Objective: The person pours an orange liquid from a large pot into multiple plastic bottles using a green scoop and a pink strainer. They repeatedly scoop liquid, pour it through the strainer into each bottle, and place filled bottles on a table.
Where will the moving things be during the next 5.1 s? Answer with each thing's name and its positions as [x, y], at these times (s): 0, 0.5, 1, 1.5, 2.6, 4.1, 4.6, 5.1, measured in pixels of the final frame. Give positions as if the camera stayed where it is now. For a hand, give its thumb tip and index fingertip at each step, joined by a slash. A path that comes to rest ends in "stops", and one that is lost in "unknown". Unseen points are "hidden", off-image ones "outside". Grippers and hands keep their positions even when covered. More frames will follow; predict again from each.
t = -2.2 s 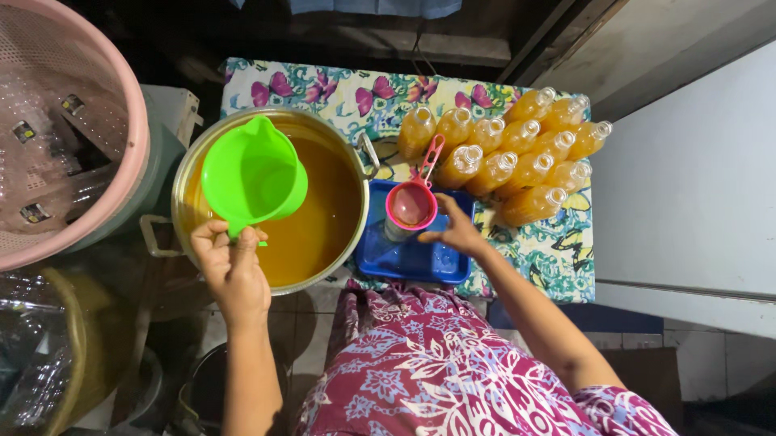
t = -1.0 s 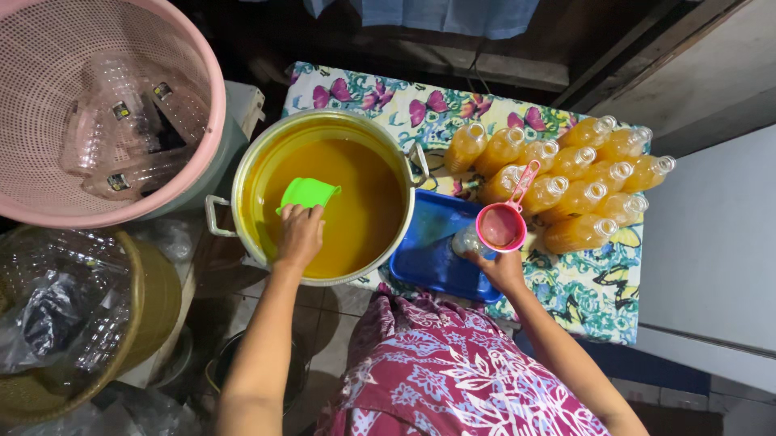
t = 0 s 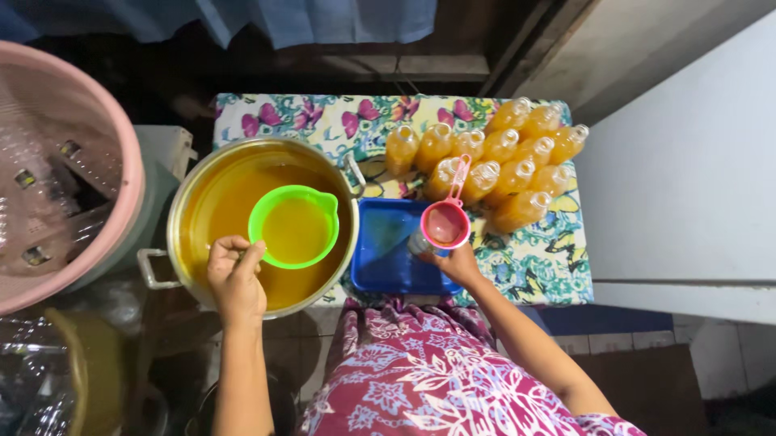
green plastic scoop: [293, 226] [364, 236] [373, 238] [383, 233] [391, 231] [397, 229] stops
small pink strainer: [445, 223] [436, 219] [434, 226] [438, 229] [429, 228] stops
left hand: [262, 244]/[244, 245] [324, 244]/[308, 240] [336, 245]/[321, 242] [349, 236]/[337, 233] [363, 228]/[351, 224] [370, 224]/[359, 218] stops
right hand: [419, 256]/[429, 228] [452, 228]/[450, 209] [467, 168]/[467, 166] [508, 208]/[493, 210] [495, 214]/[481, 215] stops

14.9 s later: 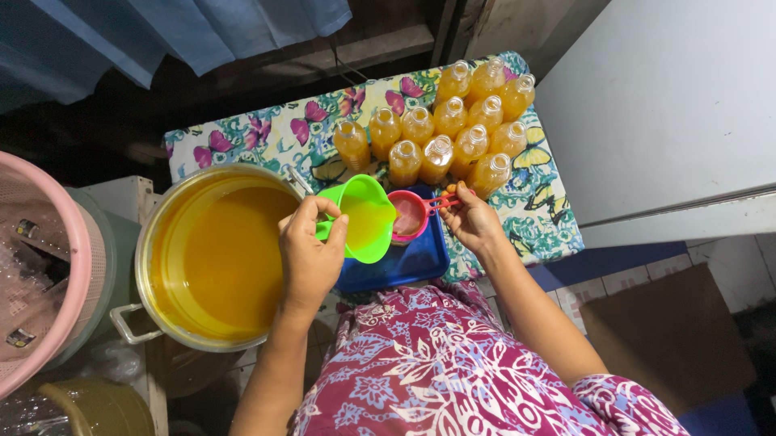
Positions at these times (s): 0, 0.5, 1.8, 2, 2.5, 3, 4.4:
left hand: [345, 217]/[335, 215] [347, 217]/[337, 215] [348, 218]/[339, 216] [349, 218]/[339, 216] [350, 218]/[343, 215] [352, 218]/[345, 217] [358, 220]/[352, 217]

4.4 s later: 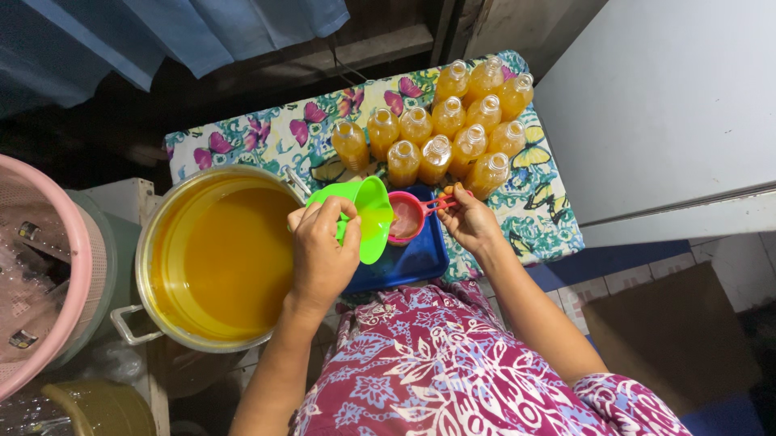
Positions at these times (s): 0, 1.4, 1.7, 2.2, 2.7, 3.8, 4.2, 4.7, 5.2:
green plastic scoop: [356, 214] [356, 211] [356, 210] [356, 205] [359, 198] [284, 214] [204, 261] [247, 267] [264, 260]
small pink strainer: [405, 216] [405, 217] [405, 217] [404, 217] [404, 217] [407, 214] [421, 209] stops
left hand: [357, 220]/[351, 216] [367, 218]/[364, 215] [370, 219]/[368, 215] [378, 221]/[378, 217] [386, 225]/[390, 216] [250, 231]/[235, 228] [225, 263]/[213, 254] [257, 260]/[246, 251] [237, 268]/[227, 268]
right hand: [459, 181]/[448, 188] [459, 183]/[448, 190] [458, 183]/[447, 191] [457, 184]/[446, 191] [457, 184]/[445, 191] [464, 182]/[454, 188] [477, 178]/[468, 185] stops

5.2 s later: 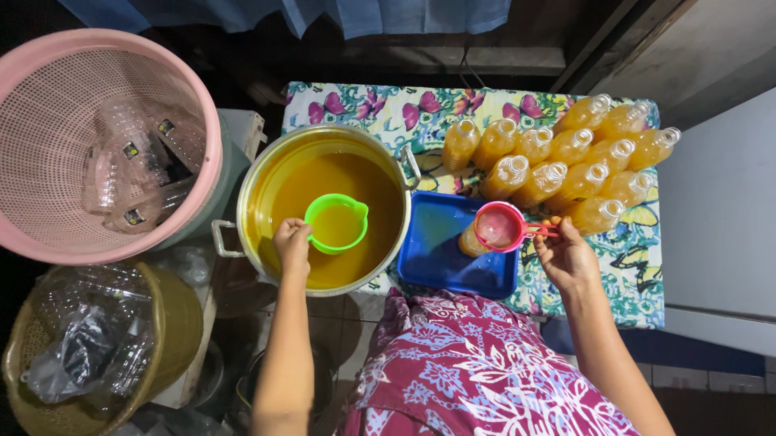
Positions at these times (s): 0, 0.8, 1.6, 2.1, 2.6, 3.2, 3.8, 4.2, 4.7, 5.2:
green plastic scoop: [336, 223] [390, 215] [444, 228] [446, 224] stops
small pink strainer: [500, 226] [490, 230] [483, 228] stops
left hand: [311, 221]/[304, 218] [351, 215]/[339, 203] [414, 217]/[408, 203] [421, 213]/[414, 198] [423, 213]/[415, 199] stops
right hand: [570, 220]/[556, 222] [563, 222]/[554, 222] [551, 222]/[538, 223] stops

